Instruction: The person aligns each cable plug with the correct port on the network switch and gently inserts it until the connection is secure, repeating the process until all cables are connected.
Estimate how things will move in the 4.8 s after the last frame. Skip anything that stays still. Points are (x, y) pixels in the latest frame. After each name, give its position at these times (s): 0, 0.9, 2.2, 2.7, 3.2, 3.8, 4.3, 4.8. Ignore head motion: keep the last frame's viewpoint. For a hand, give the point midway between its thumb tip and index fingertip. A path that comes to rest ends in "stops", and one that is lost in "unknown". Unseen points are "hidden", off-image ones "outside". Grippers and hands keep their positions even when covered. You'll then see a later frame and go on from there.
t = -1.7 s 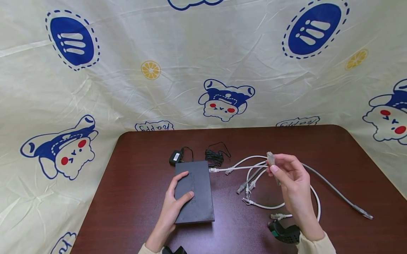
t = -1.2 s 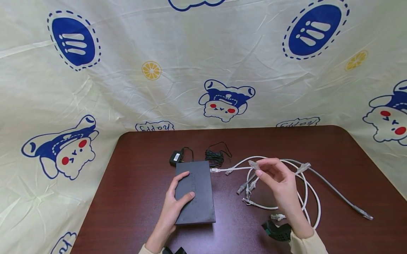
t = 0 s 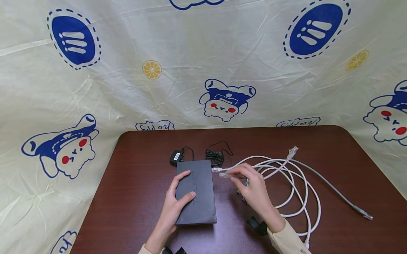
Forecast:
short light gray ethernet cable: (266, 177) (256, 175) (255, 174) (254, 173) (257, 168) (250, 173) stops
right hand: (236, 175) (229, 175) (227, 174) (227, 173) (237, 174) (255, 177) (266, 185) (265, 190)

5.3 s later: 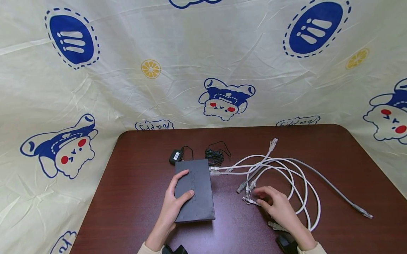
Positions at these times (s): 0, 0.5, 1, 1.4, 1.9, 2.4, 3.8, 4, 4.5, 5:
white ethernet cable: (292, 179) (292, 178) (292, 178) (292, 178) (291, 177) (289, 176) (280, 176) (279, 176) stops
right hand: (261, 195) (262, 199) (263, 201) (265, 196) (261, 190) (255, 185) (241, 179) (238, 179) (234, 179) (231, 178)

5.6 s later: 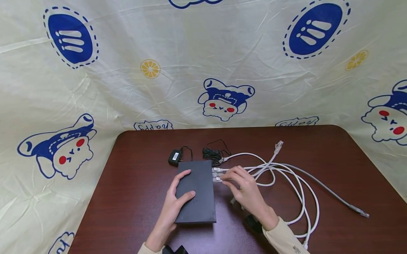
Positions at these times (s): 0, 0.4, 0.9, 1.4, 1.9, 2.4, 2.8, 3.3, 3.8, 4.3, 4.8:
right hand: (228, 179) (230, 179) (231, 176) (230, 175) (230, 174) (237, 177) (242, 181) (245, 189) (243, 195) stops

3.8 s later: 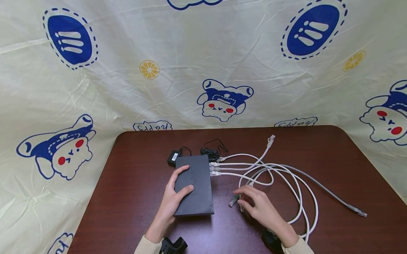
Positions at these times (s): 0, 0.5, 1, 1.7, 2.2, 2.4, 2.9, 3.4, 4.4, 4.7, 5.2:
dark gray ethernet cable: (304, 173) (304, 173) (304, 173) (303, 175) (301, 176) (301, 176) (299, 177) (298, 177) (297, 178) (298, 179) (300, 180)
right hand: (242, 196) (241, 198) (240, 197) (241, 200) (240, 198) (240, 198) (240, 194) (240, 188) (237, 184) (235, 182) (232, 179)

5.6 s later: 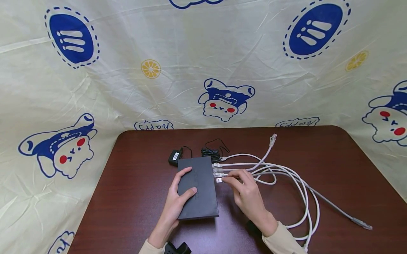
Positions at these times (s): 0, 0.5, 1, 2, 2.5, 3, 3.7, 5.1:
right hand: (231, 178) (229, 180) (230, 180) (231, 180) (231, 179) (236, 181) (244, 187) (246, 198)

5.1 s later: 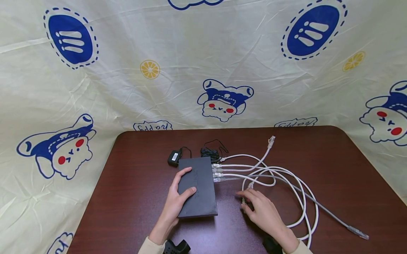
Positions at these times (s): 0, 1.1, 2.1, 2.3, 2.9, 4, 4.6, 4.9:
right hand: (245, 198) (241, 204) (237, 202) (237, 199) (238, 194) (232, 189) (233, 186) (232, 185)

